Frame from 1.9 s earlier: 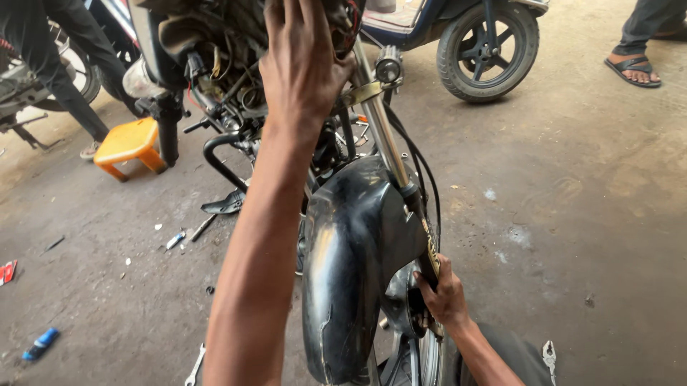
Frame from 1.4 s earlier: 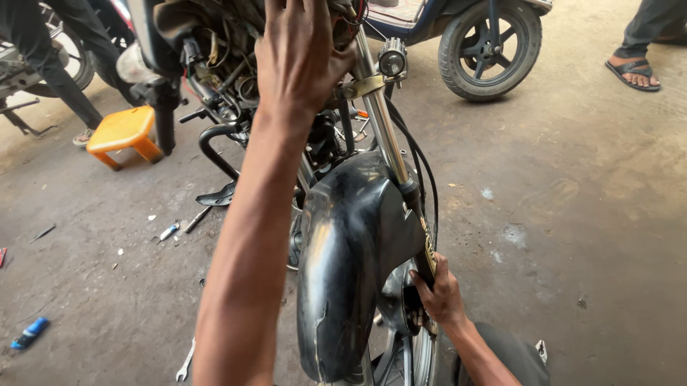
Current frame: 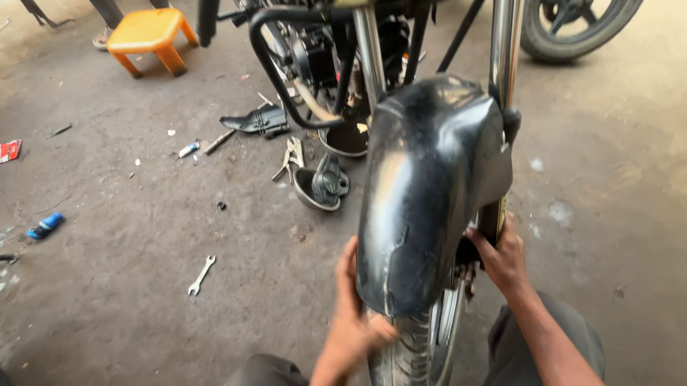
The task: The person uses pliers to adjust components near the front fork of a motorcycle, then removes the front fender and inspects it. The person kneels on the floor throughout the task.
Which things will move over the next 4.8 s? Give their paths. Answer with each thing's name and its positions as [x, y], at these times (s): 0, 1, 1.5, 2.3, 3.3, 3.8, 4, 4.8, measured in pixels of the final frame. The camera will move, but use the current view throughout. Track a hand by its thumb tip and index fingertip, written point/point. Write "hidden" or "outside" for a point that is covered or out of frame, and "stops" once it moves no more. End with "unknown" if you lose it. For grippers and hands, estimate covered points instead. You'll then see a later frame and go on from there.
motorcycle front wheel: [413, 343] [423, 300] [420, 313] [418, 347] [414, 345] [415, 350] [406, 351] [398, 341]
black front fender and fork assembly: [429, 182] [435, 179] [433, 178] [426, 177] [431, 168] [431, 171] [431, 173] [451, 167]
left hand: [382, 314]/[351, 240] [396, 304]/[392, 244] [388, 308]/[396, 250] [378, 314]/[396, 266] [394, 323]/[393, 267] [402, 312]/[379, 271] [388, 292]/[380, 262] [357, 334]/[318, 309]
right hand: [471, 230]/[492, 218] [476, 222]/[500, 206] [475, 221]/[498, 205] [472, 195]/[478, 188] [467, 189]/[476, 180] [476, 183]/[483, 177] stops

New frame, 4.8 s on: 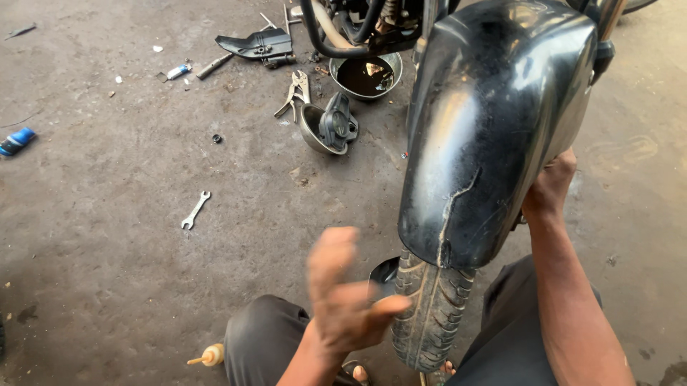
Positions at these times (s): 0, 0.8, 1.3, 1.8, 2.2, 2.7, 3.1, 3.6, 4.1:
motorcycle front wheel: [432, 311] [449, 322] [448, 319] [441, 323] [454, 318] [498, 304] stops
black front fender and fork assembly: [494, 123] [490, 121] [486, 125] [482, 123] [472, 127] [443, 135] [437, 130] stops
left hand: [403, 306]/[368, 275] [466, 319]/[417, 241] [460, 315]/[412, 236] [452, 289]/[439, 254] [434, 268]/[436, 257] [454, 313]/[452, 267] [537, 211]/[531, 141] [543, 218]/[534, 121] [539, 101]/outside
right hand: [521, 140]/[524, 137] [518, 142]/[527, 137] [518, 140]/[527, 136] [517, 141]/[524, 135] [513, 148]/[522, 139] [504, 144]/[527, 139] stops

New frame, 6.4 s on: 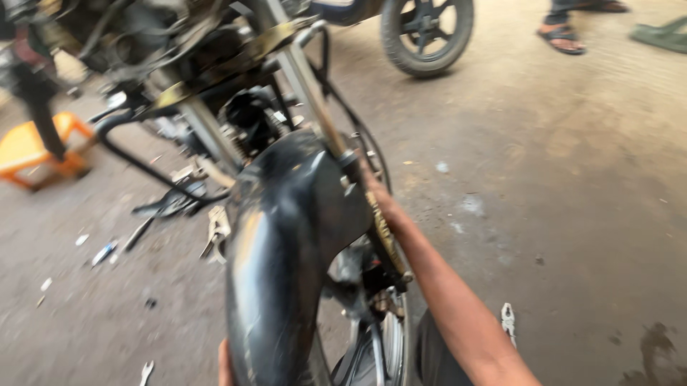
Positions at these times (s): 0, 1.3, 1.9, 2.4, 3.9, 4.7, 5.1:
motorcycle front wheel: [354, 348] [335, 361] [337, 365] [340, 357] [335, 372] outside outside
black front fender and fork assembly: [288, 247] [329, 224] [325, 228] [327, 223] [323, 228] [317, 233] [311, 237]
left hand: [307, 385]/[273, 347] [271, 375]/[298, 304] [280, 376]/[297, 306] [281, 380]/[292, 303] [313, 368]/[287, 351] [272, 366]/[257, 359] [273, 379]/[255, 372]
right hand: [363, 169]/[349, 167] [405, 164]/[392, 174] [399, 161]/[385, 167] [400, 160]/[386, 165] [398, 162]/[382, 166] [393, 168]/[372, 166] [390, 168]/[370, 167]

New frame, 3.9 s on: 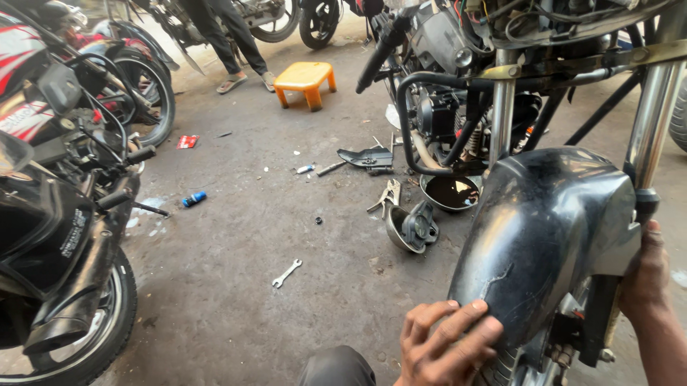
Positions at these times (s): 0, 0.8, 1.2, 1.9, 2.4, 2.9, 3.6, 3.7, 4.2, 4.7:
motorcycle front wheel: [513, 365] outside outside outside outside outside outside stops
left hand: [498, 344]/[488, 314] [473, 315]/[468, 300] [471, 325]/[467, 308] [472, 321]/[482, 306] [468, 312]/[478, 296] [464, 317]/[467, 310] [476, 332]/[456, 309] [477, 332]/[455, 306] [464, 321]/[488, 324] [485, 329]/[490, 326]
right hand: [658, 225]/[622, 219] [660, 227]/[618, 213] [656, 224]/[615, 212] [659, 223]/[616, 208] [657, 221]/[616, 205] stops

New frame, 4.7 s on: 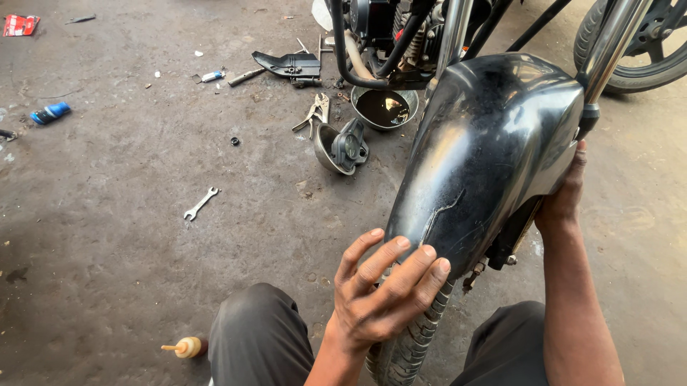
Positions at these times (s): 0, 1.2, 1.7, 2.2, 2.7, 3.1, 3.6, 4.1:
left hand: [439, 268]/[449, 266] [431, 264]/[439, 263] [437, 273]/[441, 270] [434, 283]/[404, 236] [435, 279]/[408, 247] [424, 261]/[445, 258] [436, 268]/[437, 267] [416, 255]/[435, 258]

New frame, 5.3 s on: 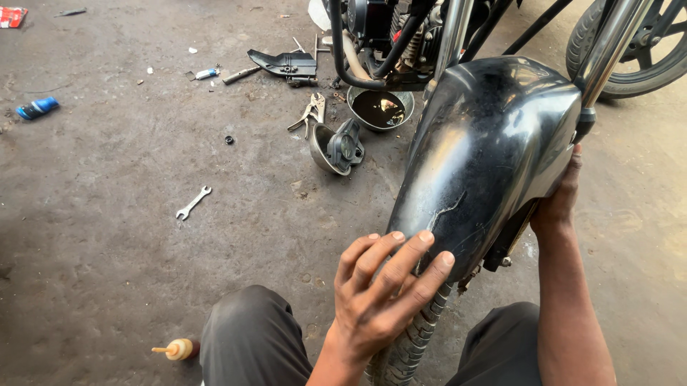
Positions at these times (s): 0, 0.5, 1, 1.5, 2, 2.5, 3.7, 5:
motorcycle front wheel: [410, 337] [411, 337] [407, 332] [409, 331] [408, 333] [411, 337] [412, 333] [454, 320]
black front fender and fork assembly: [483, 161] [482, 161] [484, 160] [487, 160] [488, 160] [481, 159] [488, 161] [460, 174]
left hand: [424, 261]/[449, 258] [442, 271]/[449, 261] [439, 279]/[420, 239] [440, 276]/[418, 236] [410, 265]/[445, 247] [434, 268]/[449, 251] [426, 272]/[432, 246] [390, 277]/[418, 269]
right hand: [583, 153]/[549, 134] [581, 152]/[547, 136] [580, 152]/[546, 135] [582, 153]/[549, 135] [583, 153]/[546, 136] [581, 153]/[549, 134] [585, 151]/[547, 134] [566, 159]/[526, 159]

